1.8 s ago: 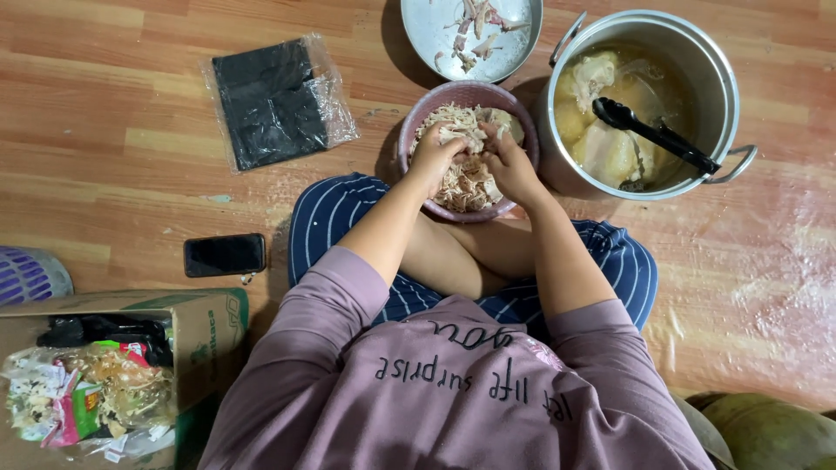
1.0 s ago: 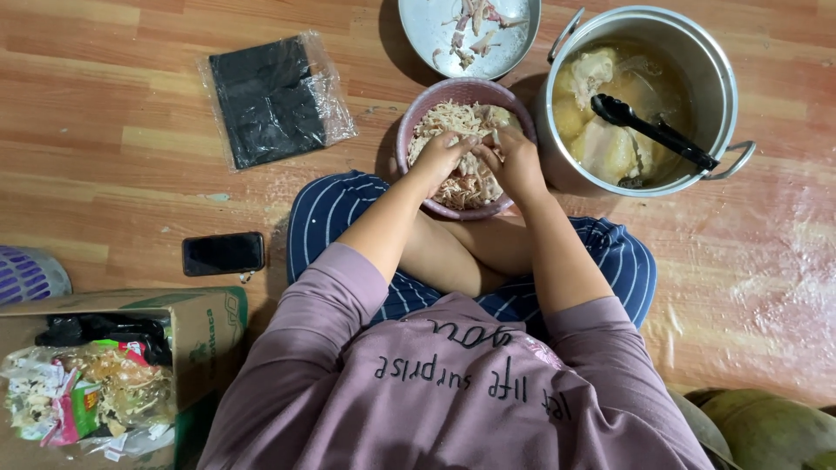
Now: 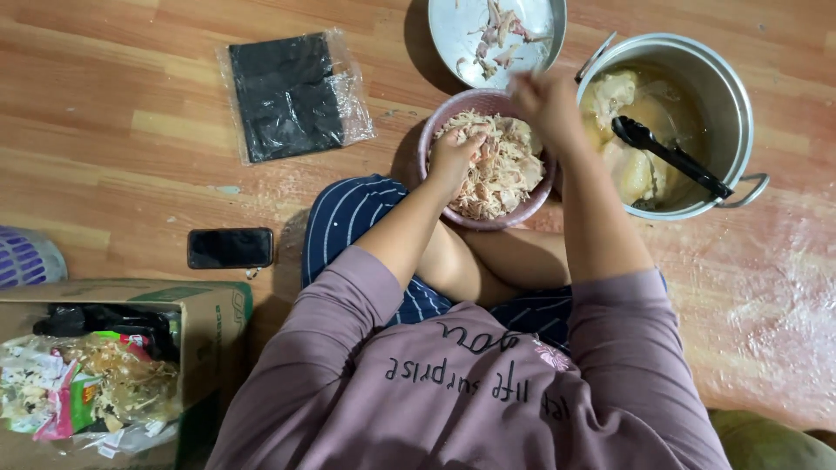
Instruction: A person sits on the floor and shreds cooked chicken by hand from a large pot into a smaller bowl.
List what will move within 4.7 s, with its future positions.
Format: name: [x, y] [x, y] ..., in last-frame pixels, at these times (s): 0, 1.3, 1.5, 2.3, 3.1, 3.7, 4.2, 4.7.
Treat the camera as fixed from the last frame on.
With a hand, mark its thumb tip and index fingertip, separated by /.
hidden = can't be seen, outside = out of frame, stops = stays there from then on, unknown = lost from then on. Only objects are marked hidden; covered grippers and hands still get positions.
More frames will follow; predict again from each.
cooked chicken piece: [470, 138] [495, 156] [490, 154] [495, 153] [508, 146] [504, 148] [502, 151] [485, 146]
left hand: [482, 137]/[463, 127] [499, 154]/[489, 150] [477, 146]/[475, 147] [489, 135]/[485, 137] [505, 145]/[491, 135] [500, 160]/[495, 148] [506, 163]/[506, 152] [486, 152]/[477, 139]
right hand: [512, 86]/[512, 84] [515, 154]/[508, 150] [525, 150]/[514, 142] [504, 160]/[503, 166] [521, 150]/[511, 152] [520, 147]/[517, 145] [516, 154]/[518, 152] [559, 131]/[537, 125]

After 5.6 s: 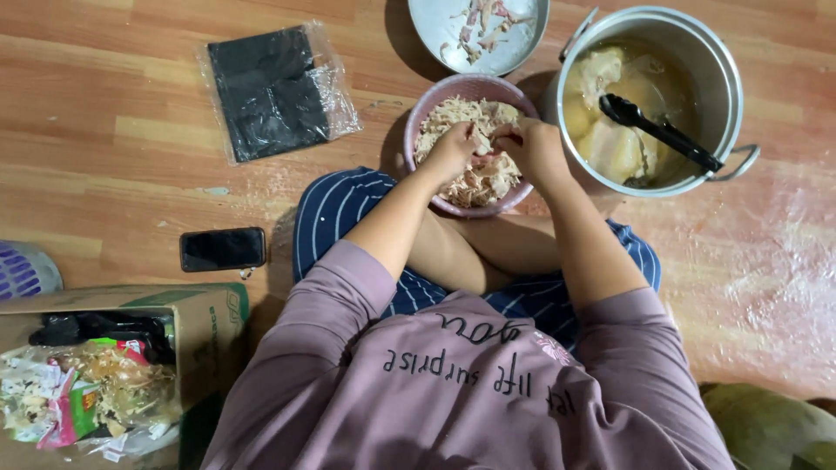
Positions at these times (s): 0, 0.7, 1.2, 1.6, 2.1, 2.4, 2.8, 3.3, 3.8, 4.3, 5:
left hand: [471, 142]/[475, 129] [485, 152]/[492, 147] [481, 142]/[478, 135] [483, 140]/[484, 141] [487, 145]/[482, 136] [485, 147]/[486, 136] [485, 143]/[484, 137] [491, 147]/[487, 138] [493, 152]/[488, 140] [486, 148]/[487, 146] [474, 140]/[467, 122]
right hand: [494, 145]/[507, 140] [496, 146]/[502, 143] [516, 138]/[510, 129] [510, 142]/[506, 140] [509, 142]/[510, 143] [496, 150]/[497, 154] [495, 152]/[497, 152] [505, 143]/[504, 145] [497, 152]/[503, 162] [497, 156]/[494, 143] [498, 147]/[492, 133]

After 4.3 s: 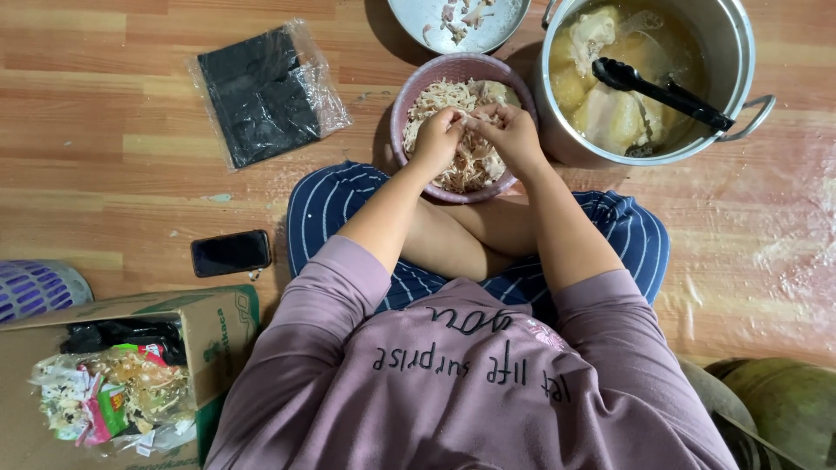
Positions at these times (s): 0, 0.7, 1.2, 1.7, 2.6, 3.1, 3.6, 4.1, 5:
cooked chicken piece: [468, 119] [459, 117] [465, 119] [458, 116] [438, 115] [446, 120] [448, 112] hidden hidden
left hand: [467, 124]/[468, 122] [453, 118]/[444, 100] [463, 114]/[461, 109] [452, 117]/[452, 107] [431, 126]/[439, 104] [441, 123]/[443, 112] [448, 111]/[448, 106] [442, 126]/[446, 108] [438, 111]/[444, 113]
right hand: [475, 131]/[470, 118] [473, 122]/[466, 107] [460, 134]/[463, 122] [466, 119]/[462, 115] [490, 111]/[480, 103] [459, 142]/[461, 132] [456, 124]/[462, 117] [499, 152]/[496, 127] [480, 141]/[488, 132]

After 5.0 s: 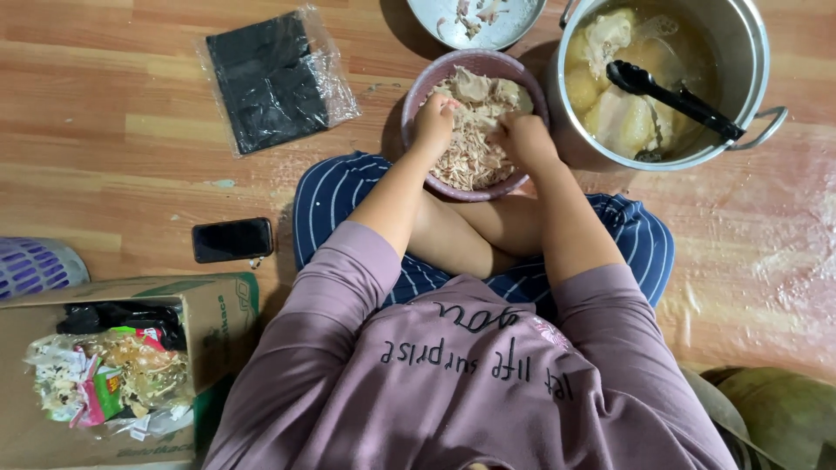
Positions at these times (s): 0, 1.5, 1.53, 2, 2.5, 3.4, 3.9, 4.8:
small cooked chicken piece: [494, 132] [481, 112] stops
left hand: [454, 106]/[460, 109] [484, 127]/[494, 122] [484, 127]/[495, 121] [487, 117]/[484, 112] [482, 115]/[483, 102] [483, 122]/[482, 107] [484, 121]/[481, 100] [478, 123]/[474, 101]
right hand: [493, 139]/[502, 131] [489, 121]/[493, 111] [490, 119]/[494, 111] [501, 110]/[498, 118] [496, 114]/[498, 111] [503, 110]/[498, 106] [514, 116]/[505, 113] [502, 121]/[497, 109]

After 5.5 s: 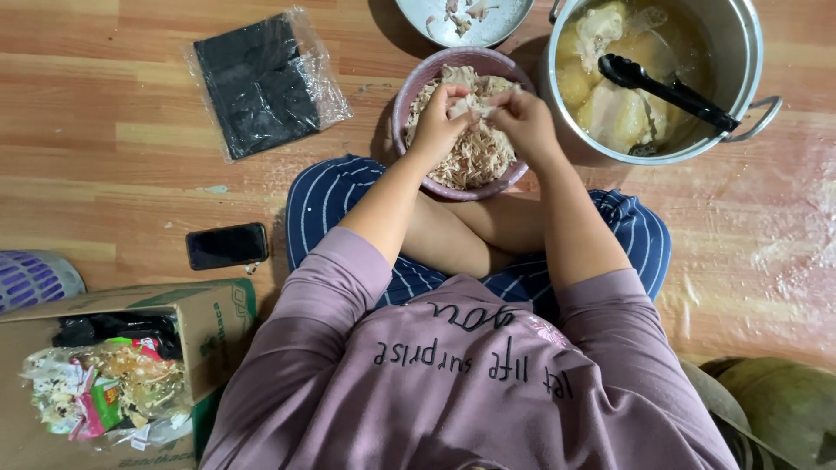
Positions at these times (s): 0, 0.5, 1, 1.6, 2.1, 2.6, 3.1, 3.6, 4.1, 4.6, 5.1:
left hand: [472, 115]/[467, 93] [472, 111]/[478, 93] [473, 114]/[483, 102] [484, 112]/[486, 109] [475, 118]/[476, 106] [461, 109]/[468, 96] [472, 115]/[474, 98] [483, 115]/[474, 95] [476, 107]/[474, 104] [471, 110]/[476, 102] [475, 108]/[468, 99]
right hand: [492, 116]/[490, 109] [489, 117]/[483, 104] [481, 120]/[483, 123] [506, 104]/[499, 103] [494, 117]/[489, 101] [475, 134]/[480, 109] [490, 119]/[490, 111] [492, 121]/[494, 115] [487, 115]/[493, 111] [489, 111]/[489, 104] [514, 105]/[509, 103]

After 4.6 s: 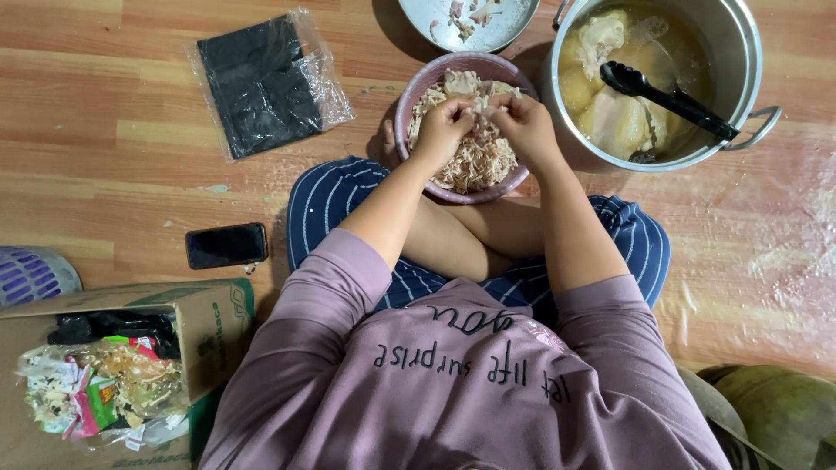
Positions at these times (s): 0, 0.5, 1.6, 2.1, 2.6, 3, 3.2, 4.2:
thick chunk of chicken meat: [461, 82] [461, 82] [439, 76] [459, 95] [471, 105] [470, 105] [474, 103] [476, 103]
left hand: [470, 113]/[476, 105] [475, 112]/[468, 102] [447, 109]/[433, 98] [463, 100]/[455, 81] [460, 105]/[460, 98] [450, 90]/[452, 89] [465, 105]/[457, 84] [449, 104]/[450, 85]
right hand: [489, 114]/[489, 108] [514, 108]/[509, 106] [452, 103]/[456, 73] [468, 112]/[466, 87] [476, 105]/[479, 93] [482, 126]/[502, 97] [491, 108]/[493, 95] [502, 106]/[504, 85]

